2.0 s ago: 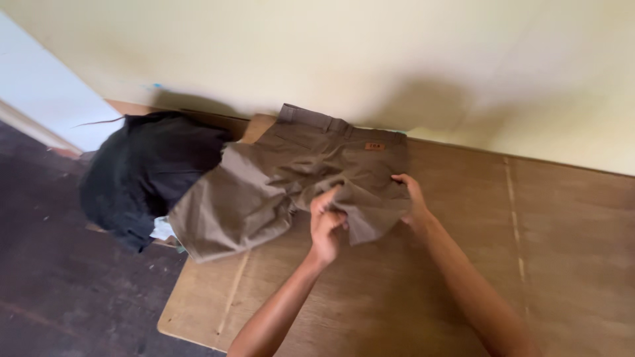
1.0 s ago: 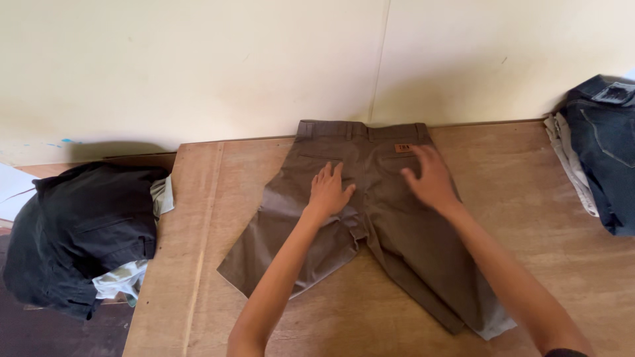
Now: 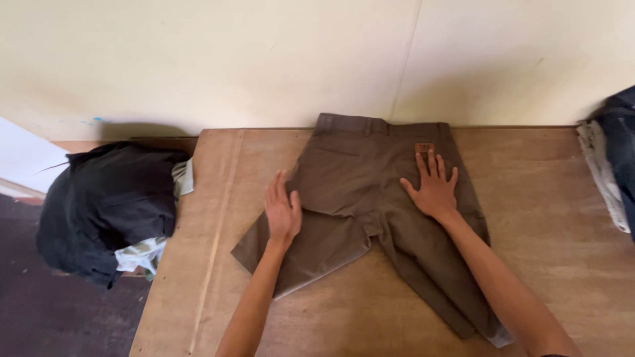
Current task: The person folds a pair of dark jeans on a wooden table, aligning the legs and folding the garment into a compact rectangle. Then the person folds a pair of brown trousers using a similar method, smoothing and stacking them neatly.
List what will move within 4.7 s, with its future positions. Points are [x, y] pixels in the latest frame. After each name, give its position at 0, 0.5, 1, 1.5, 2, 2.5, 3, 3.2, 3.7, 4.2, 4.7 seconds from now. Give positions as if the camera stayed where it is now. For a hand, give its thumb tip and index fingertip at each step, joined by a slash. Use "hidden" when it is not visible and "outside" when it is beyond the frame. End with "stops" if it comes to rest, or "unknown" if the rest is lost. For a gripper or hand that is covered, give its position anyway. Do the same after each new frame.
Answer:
brown shorts: [372, 203] [374, 203] [375, 206] [377, 206] [383, 210] [383, 215] [380, 218] stops
left hand: [295, 194]/[281, 173] [278, 213]/[268, 215] [272, 224]/[265, 230] [306, 218]/[295, 201] [377, 188]/[369, 164] [379, 190]/[367, 163] [377, 177]/[366, 154] [364, 170]/[350, 146] [335, 168]/[314, 144] [321, 204]/[302, 178] [320, 228]/[294, 192]
right hand: [402, 182]/[420, 153] [403, 181]/[420, 154] [402, 182]/[419, 154] [404, 182]/[420, 155] [395, 276]/[408, 267] [382, 277]/[393, 283] [396, 189]/[405, 165] [390, 186]/[401, 160] [433, 172]/[458, 150] stops

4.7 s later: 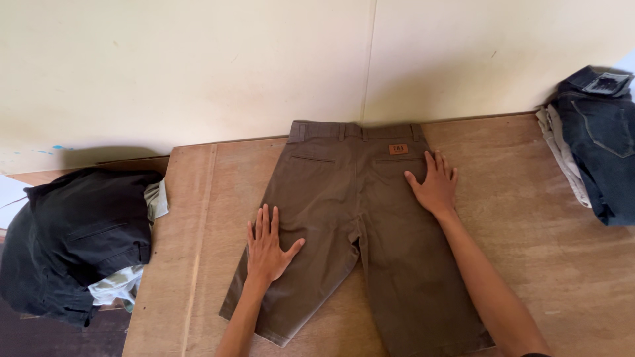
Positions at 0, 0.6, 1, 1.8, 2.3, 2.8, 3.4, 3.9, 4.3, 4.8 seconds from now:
brown shorts: [357, 220] [360, 221] [366, 222] [364, 224] [359, 231] [366, 230] [455, 228] [462, 238] [476, 188] [413, 218]
left hand: [303, 241]/[272, 207] [347, 208]/[329, 178] [376, 207]/[364, 177] [377, 206]/[367, 177] [382, 160]/[340, 141] [377, 142]/[369, 131] [487, 187]/[498, 169] [474, 192]/[483, 173] [405, 176]/[412, 164] [318, 225]/[317, 226]
right hand: [408, 174]/[429, 152] [430, 163]/[440, 157] [428, 165]/[435, 164] [424, 157]/[431, 151] [372, 197]/[365, 186] [407, 164]/[398, 158] [496, 185]/[509, 170] [478, 171]/[475, 150] [597, 92]/[608, 104] [427, 109]/[436, 102]

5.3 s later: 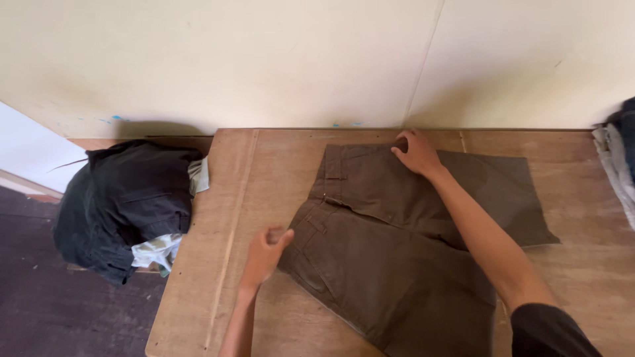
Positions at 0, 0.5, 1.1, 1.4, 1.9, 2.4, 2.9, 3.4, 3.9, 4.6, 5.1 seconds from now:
brown shorts: [407, 233] [407, 233] [403, 230] [398, 223] [388, 223] [392, 225] [402, 223] [400, 221] [400, 219] [399, 212] [399, 212]
left hand: [291, 232]/[281, 227] [338, 160]/[321, 155] [331, 158]/[316, 154] [323, 158]/[309, 157] [318, 165]/[299, 159] [336, 176]/[318, 166] [336, 177]/[318, 166] [345, 190]/[324, 169] [367, 252]/[360, 222] [361, 271]/[369, 259] [335, 278]/[350, 264]
right hand: [395, 150]/[401, 141] [502, 164]/[521, 158] [514, 154]/[520, 157] [503, 141]/[510, 142] [467, 208]/[476, 212] [474, 229]/[468, 225] [499, 230]/[508, 228] [404, 291]/[408, 271] [385, 314]/[387, 303] [452, 290]/[422, 256] [541, 273]/[534, 265]

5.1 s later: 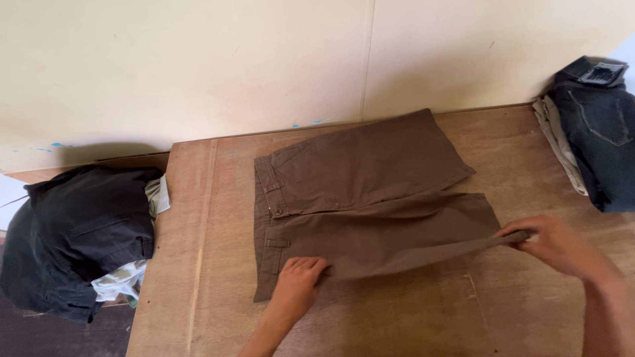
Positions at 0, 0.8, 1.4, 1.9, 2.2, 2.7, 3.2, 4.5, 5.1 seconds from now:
brown shorts: [367, 206] [382, 204] [364, 198] [364, 196] [363, 197] [361, 197] [363, 199] [370, 190] [372, 190]
left hand: [312, 281]/[326, 264] [299, 253]/[296, 247] [293, 179]/[289, 174] [328, 197]/[319, 175] [333, 204]/[315, 182] [317, 208]/[288, 183] [300, 227]/[274, 199] [413, 184]/[401, 155] [320, 171]/[294, 148]
right hand: [503, 245]/[497, 238] [513, 170]/[521, 172] [430, 131]/[438, 127] [359, 189]/[357, 166] [353, 201]/[355, 172] [401, 157]/[414, 132] [401, 160]/[415, 135] [433, 167]/[455, 146] [433, 168]/[454, 148]

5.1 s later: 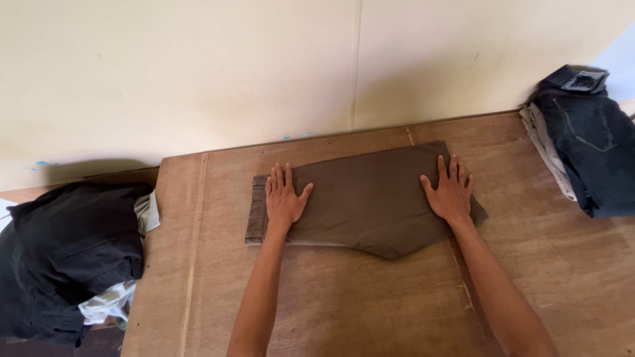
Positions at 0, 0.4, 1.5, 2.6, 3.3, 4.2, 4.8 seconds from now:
left hand: [312, 184]/[286, 162] [310, 183]/[284, 163] [306, 182]/[287, 162] [315, 193]/[292, 168] [299, 191]/[283, 172] [299, 192]/[283, 173] [291, 189]/[282, 172]
right hand: [423, 178]/[443, 157] [375, 180]/[392, 154] [405, 168]/[423, 146] [417, 167]/[424, 149] [324, 197]/[330, 171] [418, 176]/[438, 153] [308, 204]/[309, 178]

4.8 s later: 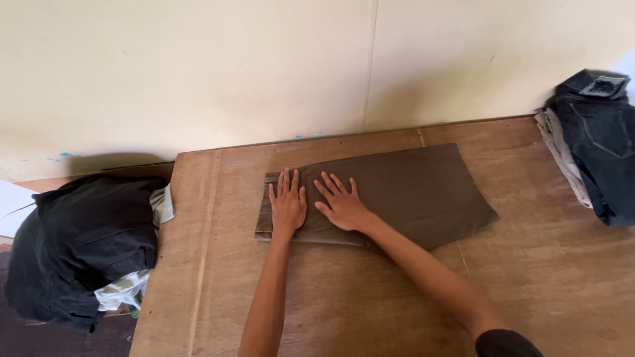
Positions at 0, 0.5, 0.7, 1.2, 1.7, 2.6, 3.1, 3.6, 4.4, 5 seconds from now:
brown shorts: [375, 198] [374, 201] [375, 203] [373, 203] [378, 205] [376, 204] [385, 207] [387, 199] [359, 136] [433, 188]
left hand: [303, 188]/[295, 170] [303, 190]/[294, 171] [303, 190]/[294, 172] [304, 190]/[289, 171] [279, 198]/[257, 194] [277, 197]/[273, 201] [291, 175]/[290, 185] [302, 157]/[312, 156] [310, 223]/[307, 197] [358, 237]/[368, 218]
right hand: [320, 203]/[321, 177] [391, 168]/[409, 144] [413, 163]/[431, 141] [415, 164]/[432, 142] [414, 165]/[432, 143] [414, 165]/[431, 144] [384, 177]/[400, 144] [325, 190]/[328, 162] [406, 118]/[396, 99] [513, 183]/[508, 168]

